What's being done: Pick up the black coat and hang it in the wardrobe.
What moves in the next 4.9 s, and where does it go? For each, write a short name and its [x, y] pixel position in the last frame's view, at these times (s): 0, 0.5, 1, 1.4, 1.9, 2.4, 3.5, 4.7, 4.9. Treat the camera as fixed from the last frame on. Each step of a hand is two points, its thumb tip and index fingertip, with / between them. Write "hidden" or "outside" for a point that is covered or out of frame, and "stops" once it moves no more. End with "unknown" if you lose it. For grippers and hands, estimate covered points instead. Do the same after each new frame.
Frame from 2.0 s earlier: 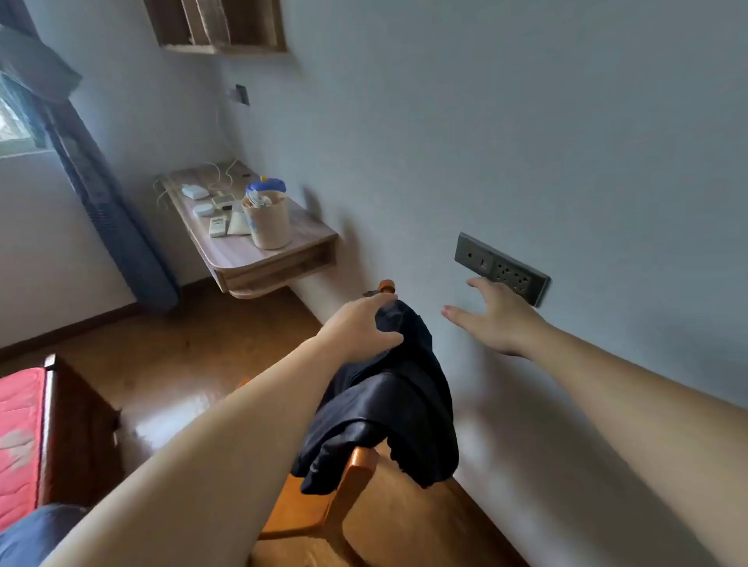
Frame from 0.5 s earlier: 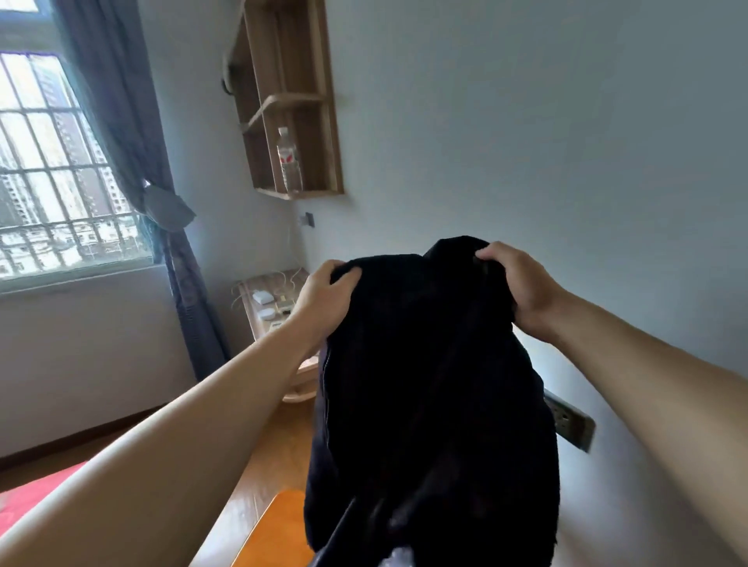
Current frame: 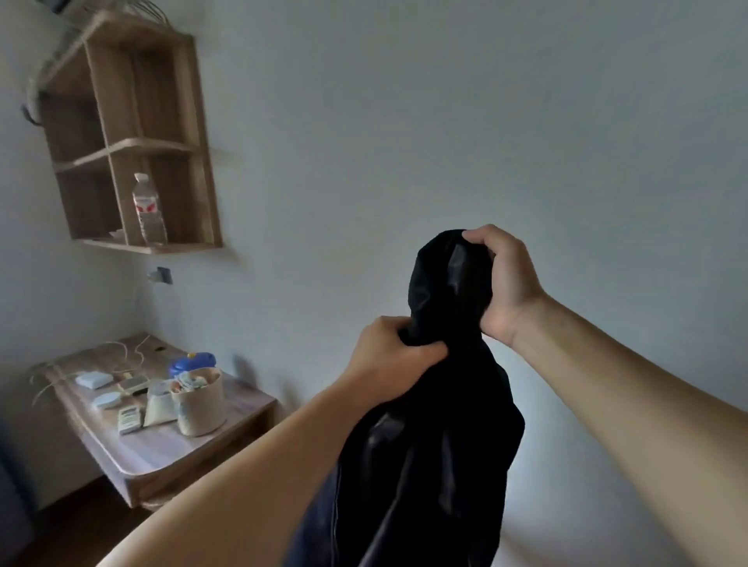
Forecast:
black coat: [427, 433] outside hidden hidden hidden hidden hidden hidden hidden
left hand: [448, 351]/[441, 348] outside unknown
right hand: [453, 239]/[448, 251] outside unknown

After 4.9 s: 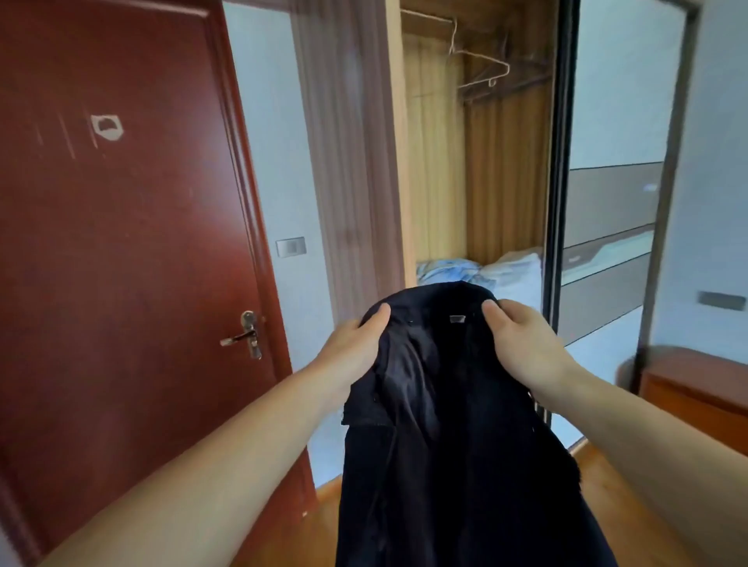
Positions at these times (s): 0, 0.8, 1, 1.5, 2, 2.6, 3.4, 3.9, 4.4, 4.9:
black coat: [456, 450] [508, 286] [512, 257] [492, 204] [452, 175] [448, 158] [449, 150] [453, 172] [480, 219] [532, 272]
pink wire hanger: [462, 68] [462, 68] [462, 68] [462, 68] [462, 68] [462, 68] [462, 55] [467, 142] [504, 180] [558, 216]
left hand: [384, 299]/[392, 324] [505, 218]/[510, 219] [536, 224]/[521, 198] [490, 177]/[483, 172] [451, 137]/[446, 136] [453, 123]/[448, 120] [452, 120]/[448, 118] [455, 139]/[450, 135] [482, 175]/[478, 169] [526, 219]/[520, 213]
right hand: [487, 302]/[484, 334] [518, 197]/[507, 213] [516, 178]/[502, 189] [488, 138]/[491, 153] [462, 98]/[459, 111] [476, 94]/[484, 61] [471, 75]/[475, 72] [452, 124]/[454, 127] [485, 159]/[475, 165] [554, 191]/[545, 195]

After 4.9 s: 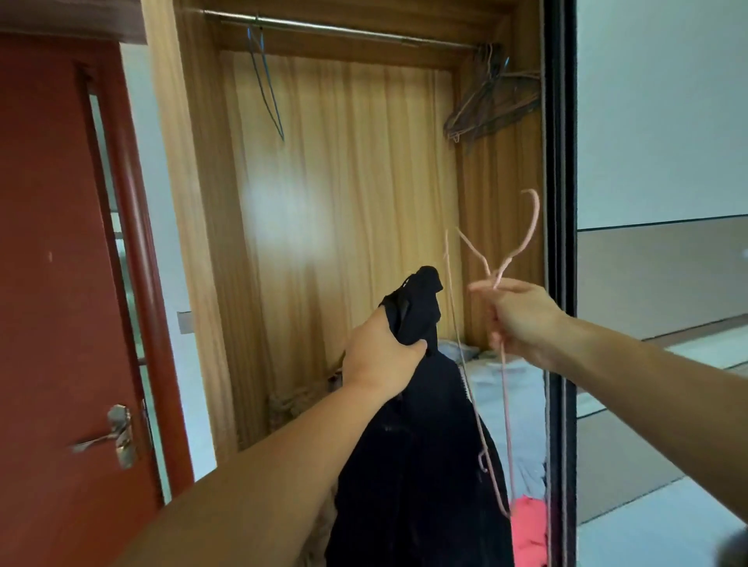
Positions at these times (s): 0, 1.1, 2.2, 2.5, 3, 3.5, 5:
black coat: [415, 462] outside outside outside outside outside outside
pink wire hanger: [485, 339] outside outside outside outside outside outside
left hand: [422, 339]/[412, 323] [517, 413]/[520, 445] [513, 481]/[480, 483] [542, 507]/[498, 507] [561, 497]/[534, 476] outside [423, 508]/[413, 512]
right hand: [480, 286]/[468, 291] outside outside outside outside outside outside

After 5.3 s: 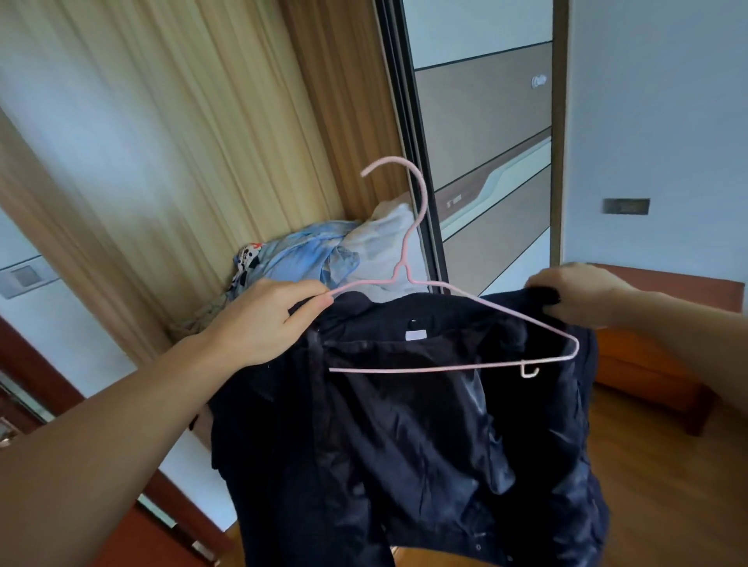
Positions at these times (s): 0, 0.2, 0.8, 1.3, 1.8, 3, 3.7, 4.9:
black coat: [409, 438] [415, 420] [449, 408] [484, 454] [537, 479] [566, 453] [564, 416] outside
pink wire hanger: [409, 321] [396, 302] [440, 266] [483, 324] [525, 341] [539, 318] [524, 266] outside
left hand: [328, 292]/[324, 305] [320, 286]/[316, 298] [360, 242]/[360, 248] [360, 312]/[365, 282] [374, 338]/[375, 315] [422, 310]/[423, 274] [445, 200]/[455, 196] outside
right hand: [543, 305]/[529, 302] [540, 277]/[531, 278] [496, 260]/[510, 233] [445, 280]/[448, 299] [480, 288]/[487, 303] [504, 265]/[492, 277] [654, 327]/[662, 341] outside

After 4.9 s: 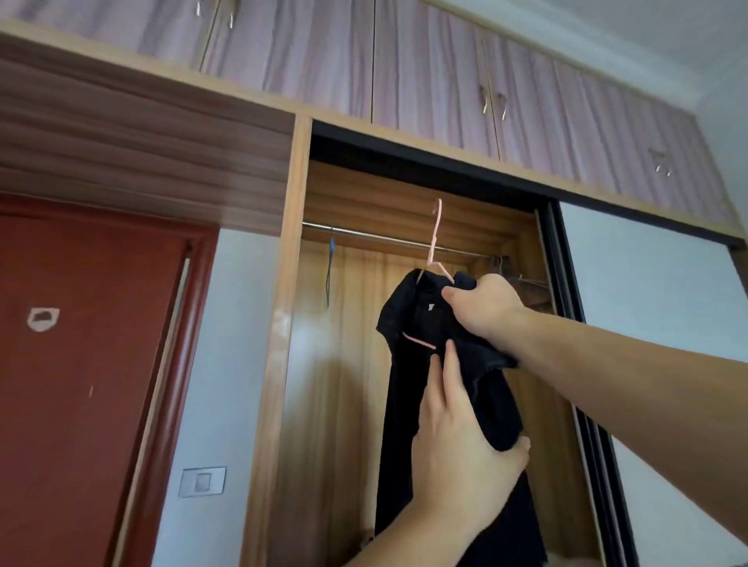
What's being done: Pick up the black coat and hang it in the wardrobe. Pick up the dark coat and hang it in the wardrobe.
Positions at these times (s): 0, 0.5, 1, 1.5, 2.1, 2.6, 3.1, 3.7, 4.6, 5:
black coat: [438, 409] [395, 358] [425, 349] [427, 346] [433, 334] [433, 340] [434, 350] [442, 398] [478, 435] [478, 435]
pink wire hanger: [430, 292] [410, 273] [421, 280] [427, 288] [423, 280] [422, 287] [422, 295] [426, 312] stops
left hand: [532, 431]/[447, 334] [440, 372]/[422, 317] [431, 353]/[437, 311] [428, 347]/[436, 311] [430, 327]/[437, 295] [447, 326]/[450, 297] [451, 332]/[449, 303] [459, 373]/[429, 337] [448, 554]/[439, 513] outside/[373, 563]
right hand: [446, 285]/[456, 297] [428, 269]/[436, 278] [434, 276]/[438, 282] [438, 283]/[444, 292] [432, 271]/[440, 278] [437, 280]/[444, 277] [435, 284]/[445, 285] [446, 312]/[461, 305] [509, 556]/[520, 537] outside/[448, 557]

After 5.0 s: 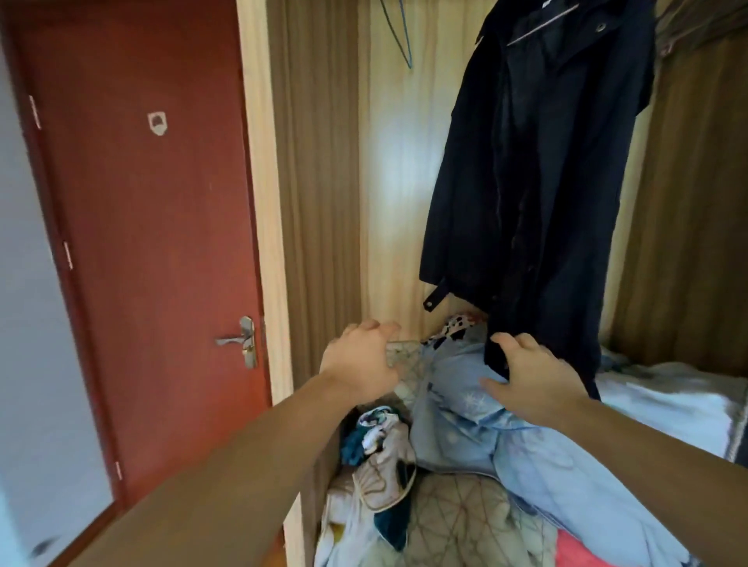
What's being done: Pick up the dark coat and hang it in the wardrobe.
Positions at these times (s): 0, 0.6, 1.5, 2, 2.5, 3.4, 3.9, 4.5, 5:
left hand: [400, 359]/[397, 322] [16, 467]/[18, 407] unknown
right hand: [479, 374]/[492, 333] [129, 432]/[154, 374] unknown

